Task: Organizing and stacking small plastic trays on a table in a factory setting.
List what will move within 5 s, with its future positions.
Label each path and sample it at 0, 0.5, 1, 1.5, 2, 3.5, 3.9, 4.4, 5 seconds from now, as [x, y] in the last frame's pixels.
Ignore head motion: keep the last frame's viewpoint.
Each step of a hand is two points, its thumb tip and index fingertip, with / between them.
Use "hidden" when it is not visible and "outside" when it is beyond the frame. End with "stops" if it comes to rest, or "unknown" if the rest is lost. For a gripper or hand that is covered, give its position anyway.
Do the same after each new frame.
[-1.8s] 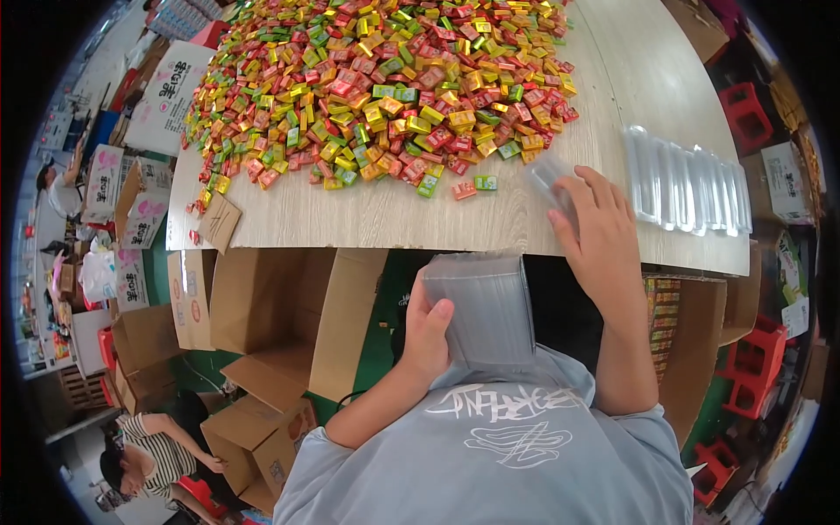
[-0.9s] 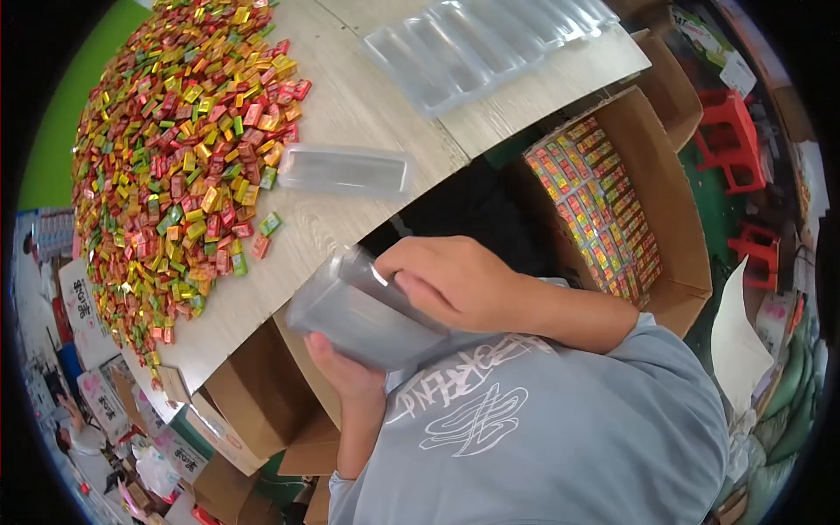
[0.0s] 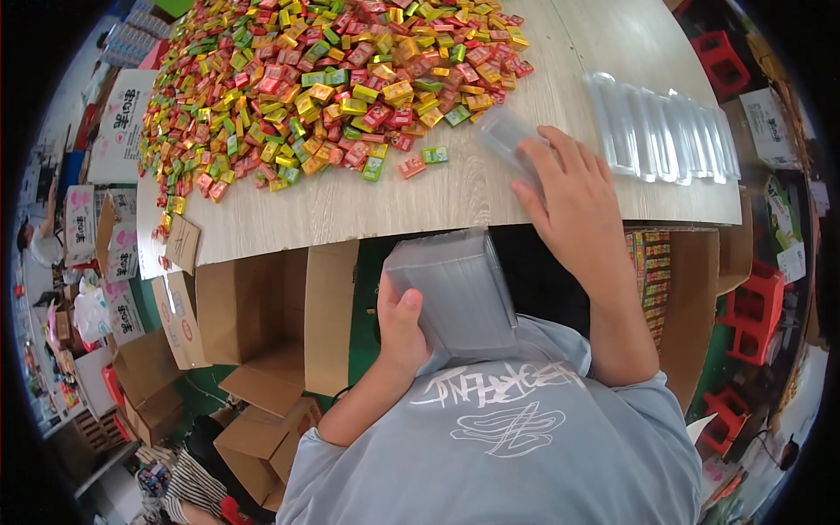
smaller stack of nested clear trays: [514, 144] [505, 142] [571, 125] [609, 106] [561, 125] [609, 116] [609, 110] [606, 112] [657, 122]
right hand: [526, 184]/[530, 151] [515, 200]/[516, 144] [578, 173]/[581, 132] [609, 131]/[623, 108] [579, 165]/[584, 131] [612, 144]/[631, 113] [612, 135]/[631, 106] [607, 147]/[629, 112] [653, 143]/[681, 121]

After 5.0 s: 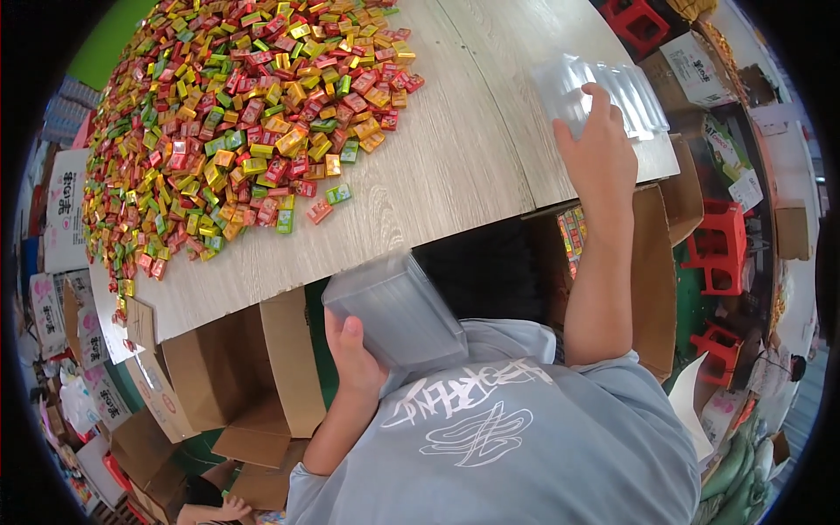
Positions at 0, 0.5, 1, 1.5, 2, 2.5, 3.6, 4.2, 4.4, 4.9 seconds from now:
thick stack of clear plastic trays: [395, 315] [392, 316] [379, 277] [409, 233] [425, 167] [444, 164] [489, 149] stops
smaller stack of nested clear trays: [564, 97] [568, 95] [537, 103] [531, 92] [527, 93] [608, 90] [569, 87] [550, 93] [540, 93] [524, 93]
left hand: [350, 318]/[349, 277] [345, 324]/[343, 279] [317, 282]/[304, 219] [364, 222]/[341, 168] [382, 159]/[352, 133] [412, 151]/[380, 129] [537, 99]/[534, 66] [535, 107]/[534, 78] [513, 109]/[523, 76] [494, 111]/[506, 76]
right hand: [564, 120]/[590, 89] [572, 124]/[592, 90] [558, 152]/[557, 94] [550, 132]/[556, 85] [544, 143]/[550, 94] [603, 138]/[621, 93] [587, 146]/[603, 99] [576, 155]/[585, 98] [572, 151]/[577, 95] [561, 149]/[557, 97]

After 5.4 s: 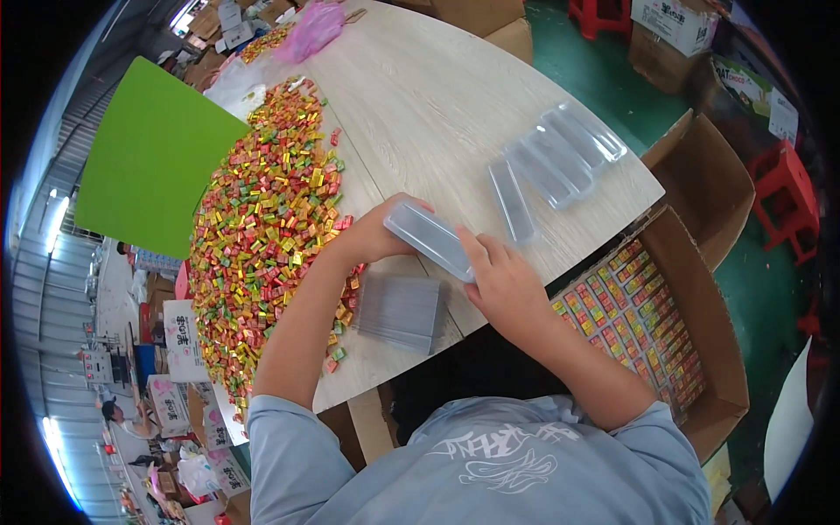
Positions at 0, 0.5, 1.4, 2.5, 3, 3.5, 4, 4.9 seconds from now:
smaller stack of nested clear trays: [430, 240] [504, 187] [474, 220] [537, 159] [462, 207] [536, 155] [572, 141] [514, 159]
left hand: [424, 253]/[429, 211] [488, 186]/[496, 150] [453, 234]/[466, 188] [506, 177]/[510, 145] [441, 222]/[441, 195] [501, 170]/[499, 137] [534, 153]/[534, 118] [482, 180]/[476, 150]
right hand: [473, 288]/[463, 229] [512, 245]/[539, 187] [502, 264]/[521, 215] [547, 211]/[578, 162] [484, 255]/[505, 207] [543, 213]/[582, 160] [572, 192]/[613, 146] [532, 212]/[563, 157]

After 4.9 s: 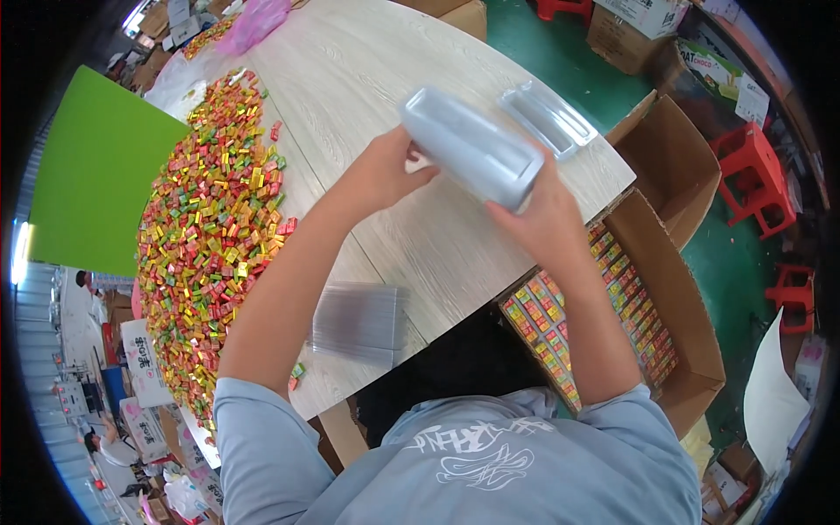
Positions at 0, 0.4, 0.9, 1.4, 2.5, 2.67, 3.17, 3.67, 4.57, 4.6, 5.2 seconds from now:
thick stack of clear plastic trays: [358, 323] [358, 323] [358, 323] [358, 323] [358, 323] [358, 323] [358, 323] [358, 323] [325, 358] [326, 360] [288, 389]
smaller stack of nested clear trays: [472, 147] [554, 93] [557, 96] [504, 117] [584, 67] [571, 75] [579, 82] [498, 76] [349, 103] stops
left hand: [436, 171]/[430, 137] [510, 108]/[509, 79] [516, 113]/[513, 78] [464, 157]/[466, 119] [538, 90]/[533, 57] [529, 101]/[523, 69] [540, 105]/[529, 72] [454, 123]/[452, 91] [370, 350]/[332, 314] [370, 351]/[331, 314] [309, 364]/[281, 334]
right hand: [495, 204]/[528, 143] [561, 145]/[600, 109] [557, 146]/[598, 108] [524, 171]/[557, 123] [578, 111]/[618, 85] [569, 117]/[610, 93] [577, 123]/[616, 94] [516, 113]/[542, 72] [408, 183]/[404, 157] [404, 224]/[400, 198] [350, 369]/[352, 347]

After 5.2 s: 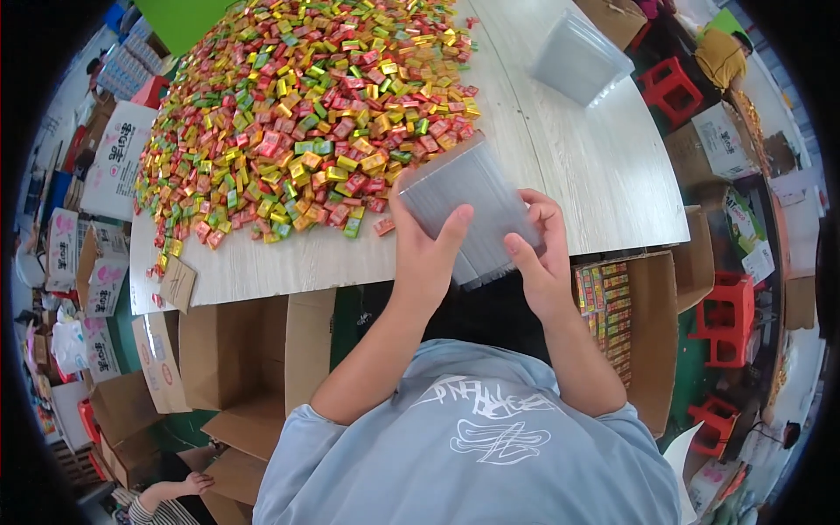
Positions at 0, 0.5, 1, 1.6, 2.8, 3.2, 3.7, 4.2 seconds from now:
thick stack of clear plastic trays: [470, 213] [415, 239] [369, 245] [398, 245] [498, 248] [461, 261] [418, 264] [410, 258]
single transparent plastic tray: hidden hidden [540, 214] [526, 245] hidden hidden [549, 184] [549, 184]
single transparent plastic tray: hidden hidden hidden hidden hidden hidden [506, 251] [564, 213]
left hand: [469, 209]/[411, 169] [431, 244]/[370, 179] [396, 251]/[347, 190] [399, 258]/[350, 201] [481, 269]/[420, 196] [463, 279]/[408, 205] [433, 283]/[386, 211] [423, 278]/[378, 211]
right hand: [511, 237]/[523, 219] [504, 235]/[492, 248] [569, 189]/[574, 191] [526, 267]/[527, 238] [528, 305]/[516, 275] [522, 313]/[508, 288] [523, 280]/[511, 285] [555, 213]/[568, 200]

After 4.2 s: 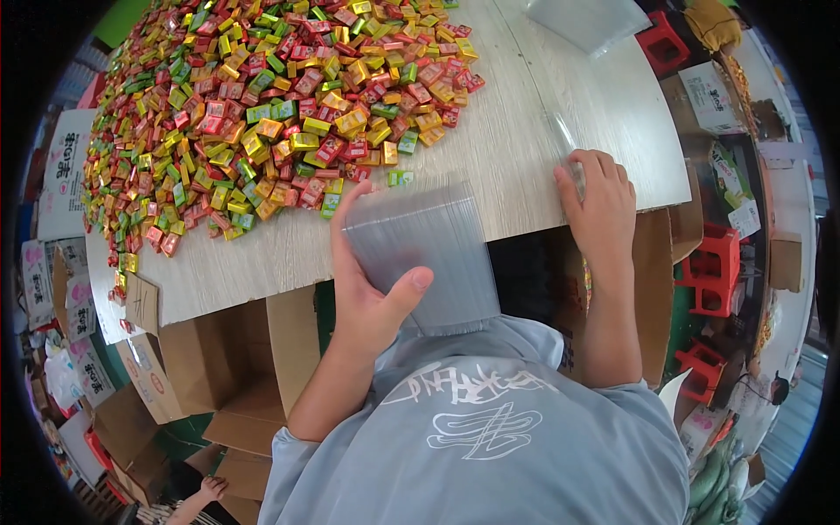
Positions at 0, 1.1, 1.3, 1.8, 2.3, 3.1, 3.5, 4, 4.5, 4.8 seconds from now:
thick stack of clear plastic trays: [423, 257] [499, 228] [504, 228] [495, 235] [462, 249] [453, 262] [454, 266] [437, 265] [429, 260] [433, 256]
single transparent plastic tray: hidden hidden hidden hidden hidden hidden hidden [609, 108] [559, 121] [572, 122]
left hand: [432, 268]/[360, 183] [504, 232]/[423, 155] [510, 230]/[433, 155] [492, 237]/[424, 163] [464, 257]/[397, 177] [466, 281]/[390, 193] [469, 285]/[389, 194] [452, 279]/[368, 192] stops
right hand: [565, 170]/[578, 155] [557, 259]/[543, 217] [555, 252]/[538, 229] [545, 262]/[533, 243] [526, 276]/[506, 259] [527, 270]/[506, 270] [525, 251]/[516, 254] [596, 125]/[601, 131] [566, 135]/[573, 124] [583, 138]/[587, 132]

